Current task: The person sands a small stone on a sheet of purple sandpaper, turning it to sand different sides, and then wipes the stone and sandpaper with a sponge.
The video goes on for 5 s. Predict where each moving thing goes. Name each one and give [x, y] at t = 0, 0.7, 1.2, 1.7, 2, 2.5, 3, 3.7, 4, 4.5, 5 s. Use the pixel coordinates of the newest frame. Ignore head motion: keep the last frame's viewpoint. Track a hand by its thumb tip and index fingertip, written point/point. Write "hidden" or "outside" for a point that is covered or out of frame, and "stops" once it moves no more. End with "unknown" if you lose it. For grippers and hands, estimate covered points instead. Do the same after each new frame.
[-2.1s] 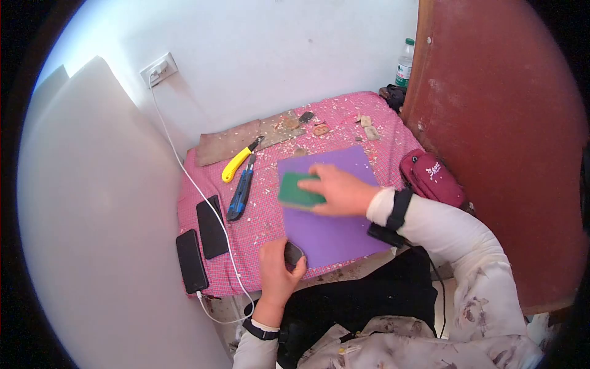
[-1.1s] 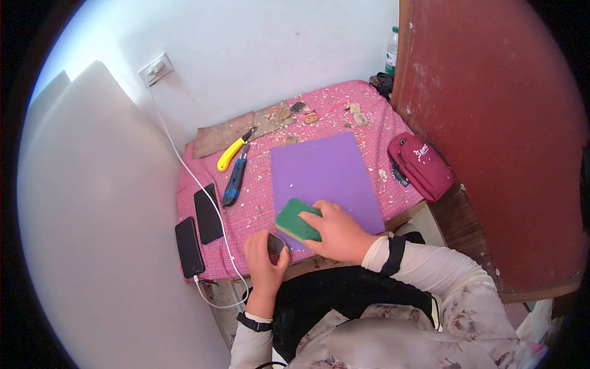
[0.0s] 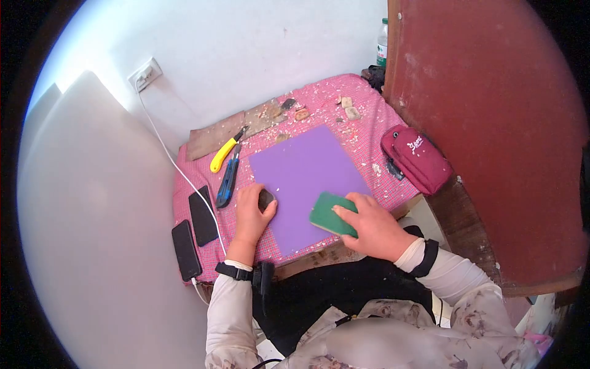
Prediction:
green and yellow sponge: [334, 214] [324, 213] [336, 166] [306, 170] [293, 152] [306, 124] [297, 141] [274, 196] [281, 161] [258, 178] [304, 163]
small dark oval stone: [265, 199] [272, 206] [288, 227] [288, 228] [288, 229] [288, 229] [288, 230] [295, 240] [291, 244] stops
left hand: [272, 204]/[261, 187] [279, 211]/[268, 191] [294, 232]/[284, 209] [294, 234]/[285, 212] [295, 234]/[285, 213] [294, 234]/[285, 212] [295, 234]/[286, 213] [300, 245]/[292, 223] [298, 251]/[285, 229] stops
right hand: [345, 237]/[338, 210] [332, 237]/[333, 207] [347, 180]/[343, 160] [319, 183]/[315, 166] [303, 168]/[297, 149] [307, 138]/[310, 128] [305, 155]/[301, 138] [286, 210]/[271, 189] [288, 173]/[283, 161] [269, 192]/[263, 178] [312, 177]/[305, 159]

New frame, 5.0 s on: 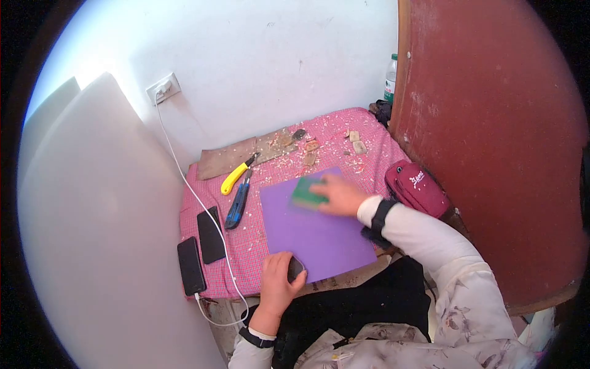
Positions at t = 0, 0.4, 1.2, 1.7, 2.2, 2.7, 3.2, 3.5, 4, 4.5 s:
green and yellow sponge: [312, 193] [321, 238] [354, 167] stops
small dark oval stone: [295, 268] [295, 269] [295, 270] [294, 269] [291, 269] [314, 244] [297, 220] [293, 215] [300, 219] [311, 226]
left hand: [302, 273]/[290, 254] [302, 274]/[290, 255] [301, 274]/[291, 256] [297, 274]/[289, 256] [298, 276]/[287, 256] [319, 249]/[311, 226] [305, 225]/[294, 206] [302, 219]/[290, 202] [307, 223]/[296, 204] [318, 230]/[307, 210]
right hand: [320, 206]/[314, 189] [333, 253]/[322, 229] [334, 194]/[331, 173] [385, 258]/[388, 249] outside [328, 277]/[331, 263] stops

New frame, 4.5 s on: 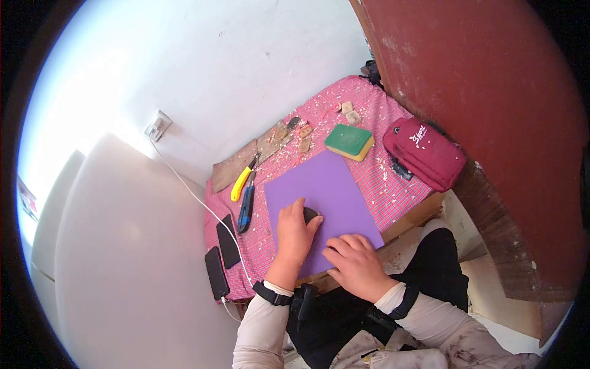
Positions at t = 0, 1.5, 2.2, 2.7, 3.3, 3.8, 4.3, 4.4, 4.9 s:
left hand: [318, 219]/[302, 201] [314, 216]/[297, 199] [314, 213]/[298, 196] [314, 211]/[296, 195] [326, 215]/[311, 193] [313, 211]/[299, 192] [309, 216]/[292, 197] [323, 222]/[307, 199] [319, 221]/[305, 199]
right hand: [332, 271]/[327, 255] [333, 269]/[329, 253] [349, 204]/[350, 194] stops

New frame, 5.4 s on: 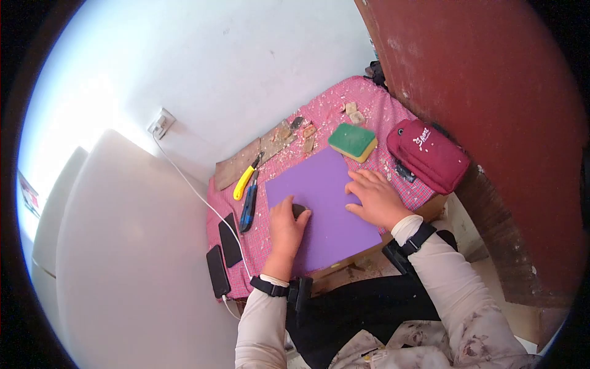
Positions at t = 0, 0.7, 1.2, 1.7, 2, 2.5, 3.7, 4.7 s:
small dark oval stone: [298, 211] [315, 215] [303, 211] [298, 212] [306, 214] [292, 214] [296, 219] [307, 222]
left hand: [309, 215]/[293, 196] [323, 221]/[309, 199] [313, 215]/[300, 194] [308, 214]/[293, 195] [316, 218]/[300, 198] [302, 215]/[285, 198] [305, 221]/[288, 201] [315, 226]/[300, 206]

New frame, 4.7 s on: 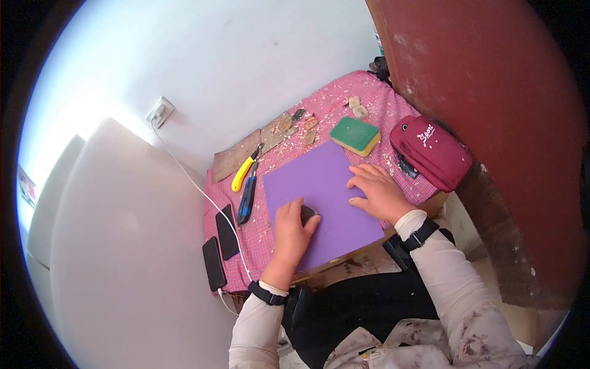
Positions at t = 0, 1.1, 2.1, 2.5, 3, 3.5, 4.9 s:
small dark oval stone: [307, 215] [294, 210] [298, 206] [297, 206] [297, 204] [308, 205] [318, 184]
left hand: [316, 219]/[301, 198] [276, 224]/[271, 216] [274, 222]/[274, 218] [276, 224]/[272, 215] [274, 224]/[271, 217] [273, 224]/[271, 217] [278, 227]/[278, 214]
right hand: [351, 203]/[352, 187] [336, 206]/[327, 187] [306, 211]/[288, 201] [318, 212]/[299, 191] [301, 216]/[289, 198] [312, 216]/[303, 196] [316, 196]/[323, 176]

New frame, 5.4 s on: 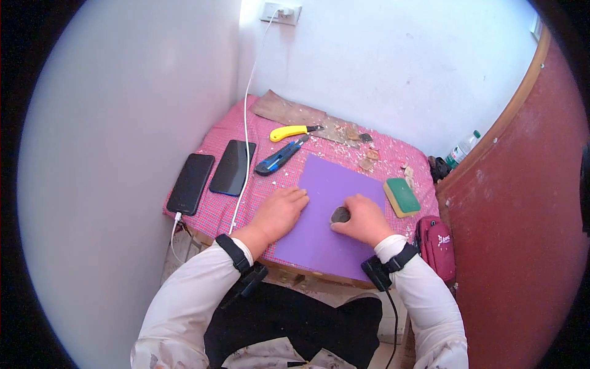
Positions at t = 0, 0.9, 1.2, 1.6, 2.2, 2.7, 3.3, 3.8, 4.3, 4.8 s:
small dark oval stone: [340, 216] [345, 207] [335, 217] [334, 215] [341, 212] [339, 220] [352, 210] [343, 220] [340, 221] [357, 205]
right hand: [335, 225]/[347, 210] [338, 216]/[349, 202] [331, 226]/[340, 210] [329, 223]/[339, 209] [336, 220]/[345, 207] [335, 230]/[343, 214] [346, 220]/[355, 205] [339, 230]/[348, 216] [336, 230]/[345, 215] [349, 214]/[360, 202]

